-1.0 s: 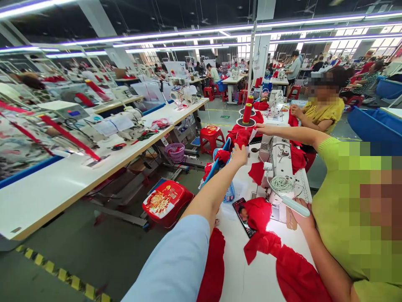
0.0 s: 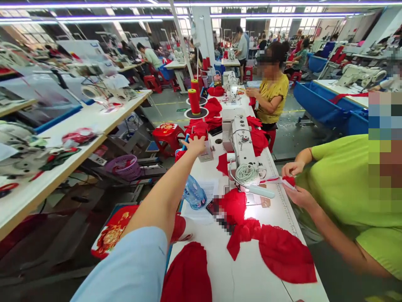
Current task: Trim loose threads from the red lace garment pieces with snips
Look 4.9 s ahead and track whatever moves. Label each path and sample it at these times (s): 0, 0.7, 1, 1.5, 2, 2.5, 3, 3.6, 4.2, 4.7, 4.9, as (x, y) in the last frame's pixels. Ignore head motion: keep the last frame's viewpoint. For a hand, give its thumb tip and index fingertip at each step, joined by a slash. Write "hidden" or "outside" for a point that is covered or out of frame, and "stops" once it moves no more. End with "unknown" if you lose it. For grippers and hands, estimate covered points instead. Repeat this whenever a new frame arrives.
small metal snips: hidden (289, 296) outside outside outside outside outside outside (263, 214) (278, 214) (283, 215)
left hand: (204, 148)/(204, 139) outside outside outside/(269, 301) outside/(270, 301) (267, 301)/(270, 298) (266, 301)/(269, 300) (266, 301)/(270, 299) outside stops
right hand: (283, 258)/(288, 267) outside outside outside outside (296, 299)/outside (294, 301)/outside outside (265, 219)/(263, 214) (273, 212)/(273, 212) (274, 213)/(273, 213)

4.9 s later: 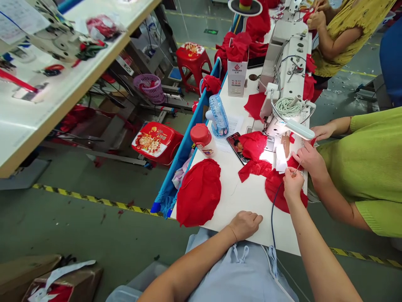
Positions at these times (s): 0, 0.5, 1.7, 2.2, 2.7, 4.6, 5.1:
small metal snips: (295, 172) (293, 173) (269, 228) (272, 246) (271, 241) (269, 244) (270, 245)
red oval fabric bra cup piece: (278, 190) (278, 190) (278, 190) (278, 190) (278, 190) (278, 190) (272, 213)
left hand: (254, 221)/(256, 222) (254, 221)/(257, 222) (256, 221)/(256, 220) (253, 217)/(255, 216) (253, 216)/(255, 216) (275, 161)/(280, 156) (250, 210)/(262, 206)
right hand: (287, 167)/(284, 168) (284, 168)/(283, 169) (263, 223)/(260, 227) (264, 240)/(272, 252) stops

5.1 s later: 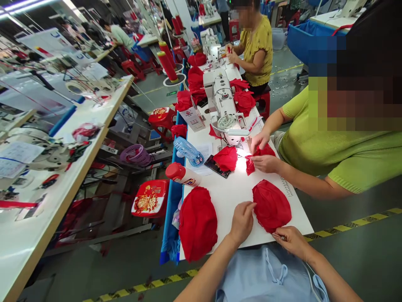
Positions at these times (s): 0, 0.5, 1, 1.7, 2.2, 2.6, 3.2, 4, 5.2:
red oval fabric bra cup piece: (271, 206) (237, 209) (231, 206) stops
left hand: (249, 212)/(257, 204) (241, 228)/(240, 218) stops

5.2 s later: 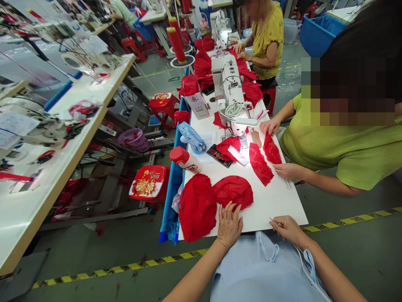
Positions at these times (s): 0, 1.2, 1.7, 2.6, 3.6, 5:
left hand: (239, 217)/(241, 206) (255, 218)/(259, 216) stops

